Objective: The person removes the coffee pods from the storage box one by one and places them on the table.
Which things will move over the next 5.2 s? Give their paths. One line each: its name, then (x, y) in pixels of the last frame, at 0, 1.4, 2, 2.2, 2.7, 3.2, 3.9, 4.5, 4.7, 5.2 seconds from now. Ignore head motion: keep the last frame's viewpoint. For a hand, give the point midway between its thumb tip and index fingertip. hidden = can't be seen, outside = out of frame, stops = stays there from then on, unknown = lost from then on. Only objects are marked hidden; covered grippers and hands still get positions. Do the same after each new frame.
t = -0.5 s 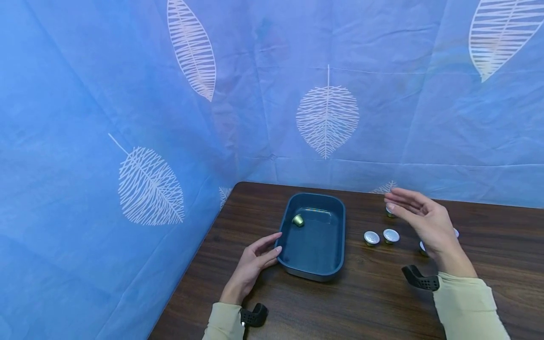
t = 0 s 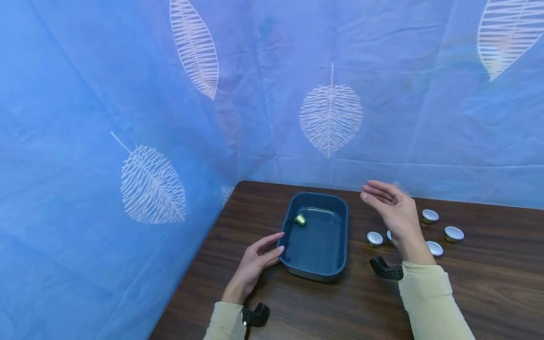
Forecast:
gold coffee pod with silver lid: (300, 220) (298, 220) (297, 228) (296, 225) (305, 206) (354, 204) (459, 225) (461, 257) stops
right hand: (373, 189) (304, 214) (302, 225) (301, 220) (312, 206) (361, 204) (467, 226) (468, 257) (467, 259) (468, 263)

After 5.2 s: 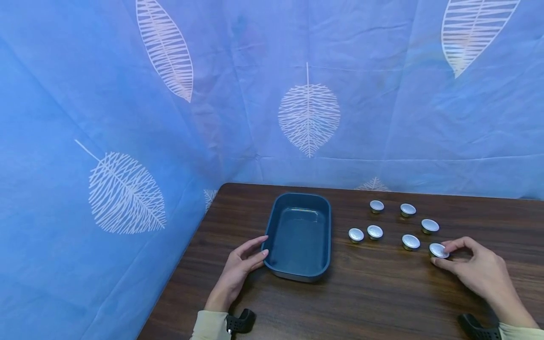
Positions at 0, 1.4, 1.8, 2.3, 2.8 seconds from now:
left hand: (271, 243) (272, 244) (273, 244) (272, 243) (300, 197)
right hand: (444, 254) (381, 230) (386, 234) (388, 227) (403, 193)

